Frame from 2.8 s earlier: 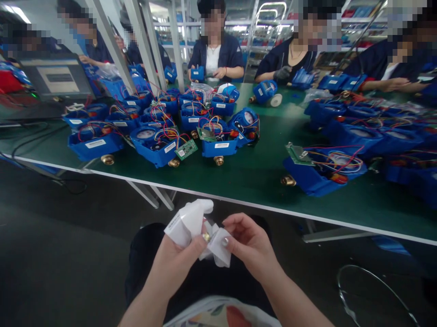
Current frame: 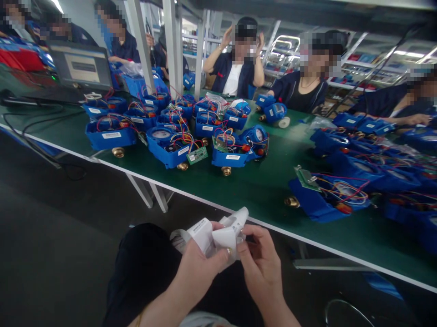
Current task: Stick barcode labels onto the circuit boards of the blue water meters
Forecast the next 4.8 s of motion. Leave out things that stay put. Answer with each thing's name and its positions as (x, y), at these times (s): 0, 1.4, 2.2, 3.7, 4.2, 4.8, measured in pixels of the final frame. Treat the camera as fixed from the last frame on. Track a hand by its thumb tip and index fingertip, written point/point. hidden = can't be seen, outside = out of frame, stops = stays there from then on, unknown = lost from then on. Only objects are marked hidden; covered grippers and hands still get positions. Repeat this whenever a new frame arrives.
white barcode label strip: (217, 236) (224, 242) (225, 240) hidden (281, 224) (336, 209)
blue water meter with circuit board: (326, 196) (326, 196) (326, 196) (340, 187) (337, 185) (368, 185)
small barcode label: hidden hidden (240, 241) (418, 194) (423, 191) (384, 218)
left hand: (231, 249)/(224, 233) (237, 257)/(226, 233) (230, 244)/(229, 238) unknown
right hand: (240, 240)/(242, 234) (243, 236)/(238, 230) (248, 245)/(242, 240) (309, 193)/(396, 194) (359, 205)/(390, 193) (409, 227)/(393, 230)

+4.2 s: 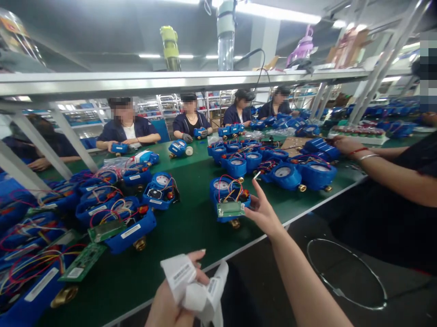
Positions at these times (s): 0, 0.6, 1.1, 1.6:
white barcode label strip: (197, 289) (223, 234) (224, 228) (222, 228)
blue water meter with circuit board: (227, 197) (233, 193) stops
small barcode label: (257, 175) (254, 209) (240, 209) (238, 207)
left hand: (198, 288)/(211, 276) (220, 226)/(228, 227) (225, 221)/(229, 226) (223, 221)/(229, 225)
right hand: (241, 208)/(254, 181) (264, 207)/(262, 213) (250, 207)/(247, 210) (248, 205)/(245, 206)

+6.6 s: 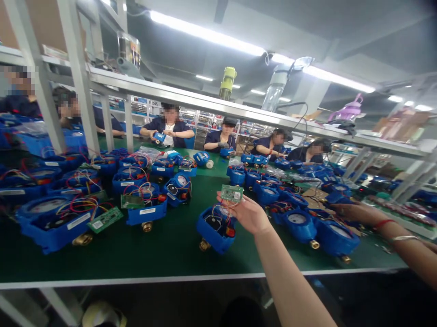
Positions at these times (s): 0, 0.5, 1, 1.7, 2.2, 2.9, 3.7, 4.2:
right hand: (239, 198)/(224, 191) (242, 205)/(226, 194) (224, 222)/(218, 195) (222, 257)/(212, 242) (212, 323)/(200, 313) outside outside outside/(209, 318)

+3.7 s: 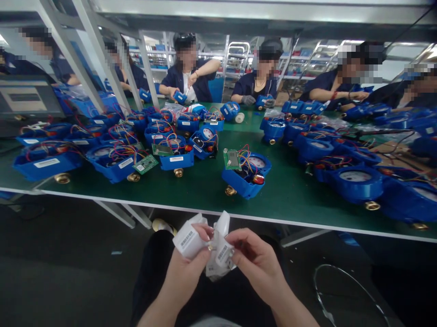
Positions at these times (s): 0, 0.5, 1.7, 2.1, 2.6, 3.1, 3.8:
white barcode label strip: (205, 243) (206, 244) (208, 229) (234, 206) (243, 205) stops
blue water meter with circuit board: (245, 174) (245, 174) (245, 169) (253, 166) (256, 164) stops
small barcode label: (224, 253) (223, 248) (279, 157) (290, 145) (265, 177) (264, 175) (263, 174)
left hand: (212, 248)/(210, 242) (216, 245)/(214, 238) (206, 219)/(211, 218) (233, 197)/(240, 200) (245, 199)/(249, 199) stops
right hand: (228, 250)/(225, 245) (228, 247)/(228, 239) (243, 184)/(276, 163) (267, 177)/(285, 152) (274, 180)/(271, 180) (273, 176)/(271, 176) (273, 176)/(271, 176)

